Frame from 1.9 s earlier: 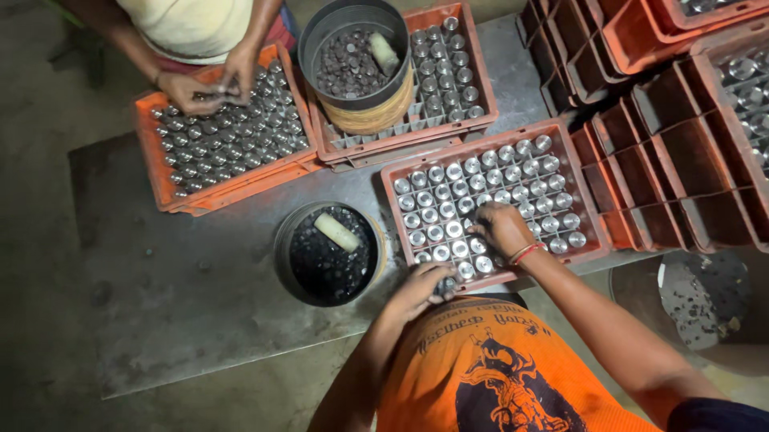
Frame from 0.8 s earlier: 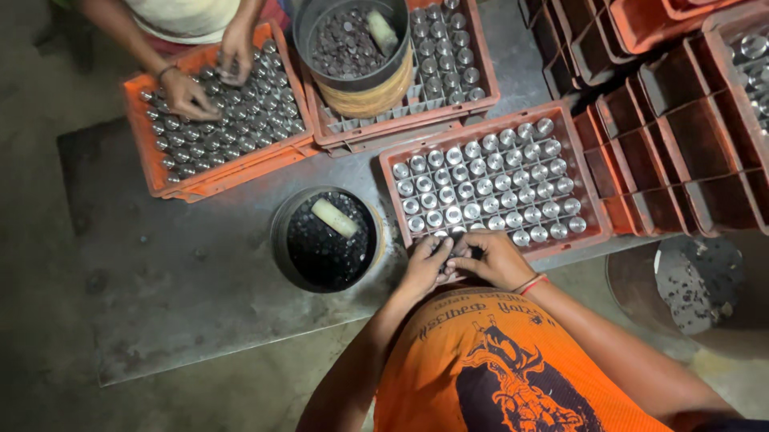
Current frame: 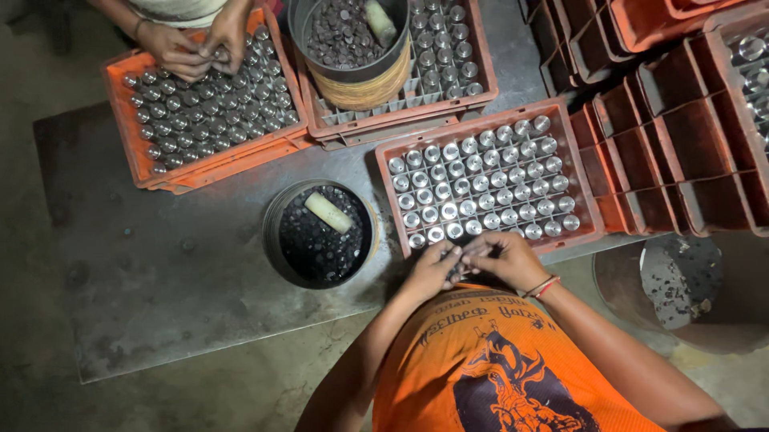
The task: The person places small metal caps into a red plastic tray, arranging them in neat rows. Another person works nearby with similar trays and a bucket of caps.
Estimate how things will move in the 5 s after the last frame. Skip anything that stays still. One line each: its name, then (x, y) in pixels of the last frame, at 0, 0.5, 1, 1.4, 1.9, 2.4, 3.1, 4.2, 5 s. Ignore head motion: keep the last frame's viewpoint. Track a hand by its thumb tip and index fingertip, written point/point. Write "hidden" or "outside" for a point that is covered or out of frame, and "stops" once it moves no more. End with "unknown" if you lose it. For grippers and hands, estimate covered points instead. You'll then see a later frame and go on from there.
handful of small dark caps: (454, 269) (452, 274) (449, 280) (447, 286) (473, 278) (478, 281) (484, 286) (487, 267) (479, 279)
left hand: (458, 250)/(457, 257) outside unknown
right hand: (471, 257)/(468, 248) (475, 232)/(478, 224) (479, 242)/(478, 231) (479, 228)/(475, 217) (485, 283)/(484, 261) (515, 241)/(512, 234) (500, 245)/(495, 243) (507, 262)/(495, 245) (516, 245)/(514, 240)

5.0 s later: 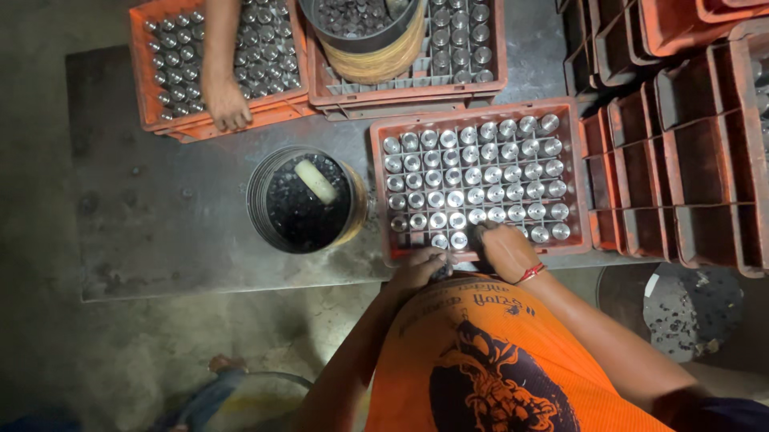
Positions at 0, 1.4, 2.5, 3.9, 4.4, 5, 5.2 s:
handful of small dark caps: (441, 271) (437, 265) (436, 262) (435, 261) (436, 263) (424, 257) (427, 255)
left hand: (442, 257)/(453, 261) (441, 250)/(445, 261) (438, 249)/(445, 249) (435, 245)/(446, 256) (436, 249)/(442, 250) (430, 238)/(427, 229) (425, 237)/(417, 213)
right hand: (484, 243)/(483, 238) (483, 218)/(480, 214) (484, 199)/(476, 195) (477, 173)/(474, 173) (458, 176)/(455, 169) (438, 212)/(443, 206) (429, 236)/(422, 235)

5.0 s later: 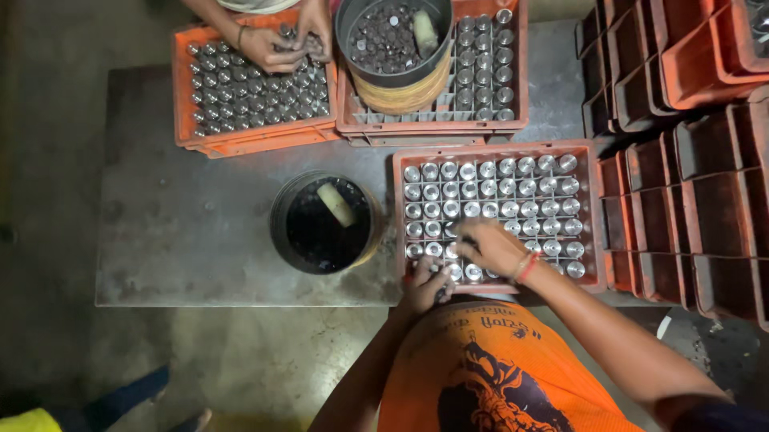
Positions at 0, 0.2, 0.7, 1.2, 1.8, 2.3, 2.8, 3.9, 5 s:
handful of small dark caps: (441, 289) (444, 287) (443, 289) (440, 299) (430, 279) (434, 274) (421, 271) (419, 256) (425, 269)
left hand: (448, 271)/(445, 262) (443, 270)/(435, 245) (446, 271)/(449, 259) (439, 295)/(448, 299) (433, 258)/(439, 264) (434, 250)/(444, 263) (424, 253)/(430, 262) (427, 235)/(429, 238) (436, 254)/(431, 250)
right hand: (459, 247)/(463, 241) (449, 271)/(443, 269) (462, 260)/(453, 252) (488, 186)/(483, 183) (456, 211)/(468, 196) (443, 261)/(443, 243) (471, 157)/(464, 151) (426, 241)/(426, 220) (429, 265)/(427, 255)

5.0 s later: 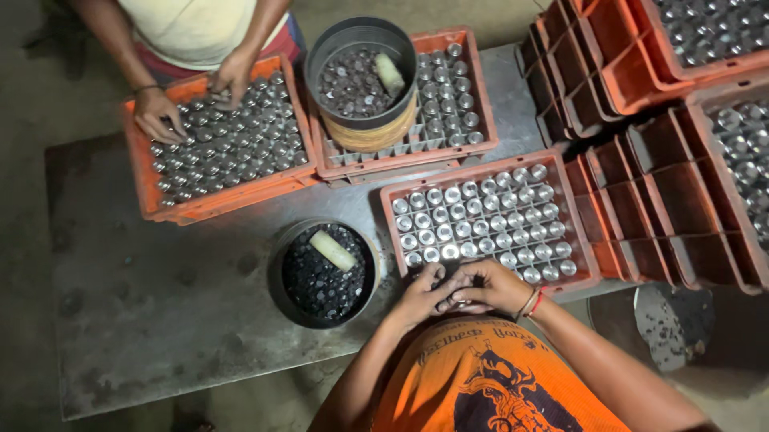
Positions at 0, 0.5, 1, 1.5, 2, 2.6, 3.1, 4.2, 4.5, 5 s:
handful of small dark caps: (445, 299) (444, 304) (449, 302) (454, 298) (449, 304) (453, 301) (460, 312) (464, 314) (469, 326) (482, 342)
left hand: (453, 282)/(446, 279) (445, 291)/(457, 290) (450, 292)/(460, 293) (458, 283)/(454, 286) (450, 283)/(461, 289) (461, 289)/(461, 270) (472, 299)/(474, 298) (469, 307)/(462, 294) (480, 313)/(479, 313) (489, 334)/(491, 324)
right hand: (456, 297)/(450, 287) (504, 199)/(497, 197) (498, 196)/(494, 196) (464, 305)/(458, 277) (502, 230)/(506, 223) (498, 264)/(493, 240) (499, 267)/(497, 259) (484, 299)/(483, 290) (508, 294)/(505, 288) (528, 273)/(524, 266)

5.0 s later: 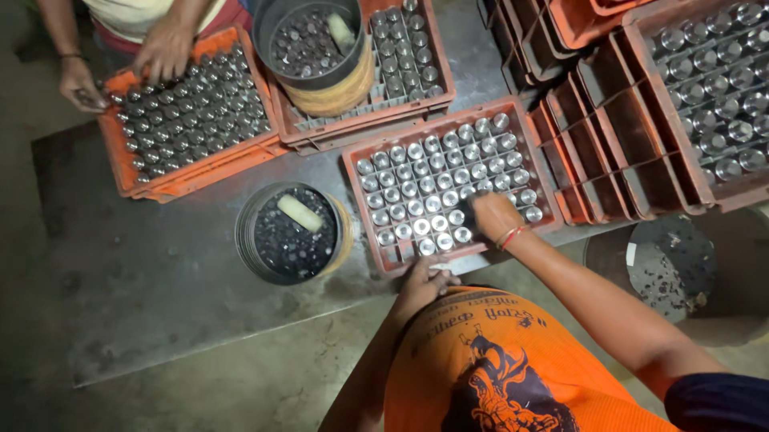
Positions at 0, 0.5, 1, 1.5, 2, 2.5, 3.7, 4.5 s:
handful of small dark caps: (440, 281) (463, 301) (456, 309) (444, 271) (434, 261) (423, 261) (430, 256) (428, 248)
left hand: (445, 273)/(448, 264) (471, 292)/(464, 284) (456, 301)/(460, 298) (449, 257)/(434, 220) (443, 243)/(444, 238) (432, 253)/(436, 247) (440, 244)/(446, 240) (438, 235)/(440, 244)
right hand: (479, 212)/(477, 206) (480, 295)/(473, 286) (488, 236)/(487, 235) (468, 255)/(463, 240) (471, 231)/(475, 224) (494, 216)/(491, 212) (464, 211)/(470, 203) (446, 226)/(444, 206)

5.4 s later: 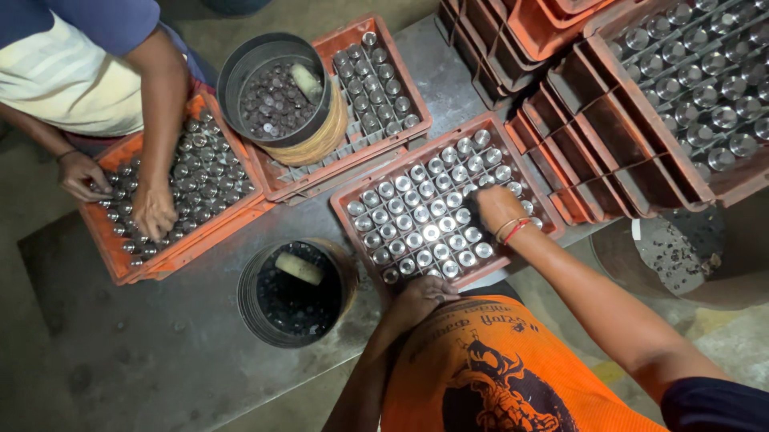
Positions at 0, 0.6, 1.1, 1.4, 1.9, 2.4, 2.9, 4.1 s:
handful of small dark caps: (441, 294) (436, 275) hidden hidden hidden hidden hidden hidden
left hand: (443, 296)/(448, 291) (441, 272)/(430, 250) (342, 280)/(336, 271) (312, 300)/(286, 291) (328, 294)/(308, 285) (314, 296)/(295, 276) (313, 290)/(298, 271) (256, 295)/(269, 288)
right hand: (485, 204)/(481, 202) (447, 281)/(443, 271) (478, 189)/(467, 181) (473, 186)/(470, 186) (460, 222)/(468, 200) (503, 412)/(498, 379) outside/(495, 409) (443, 267)/(458, 265)

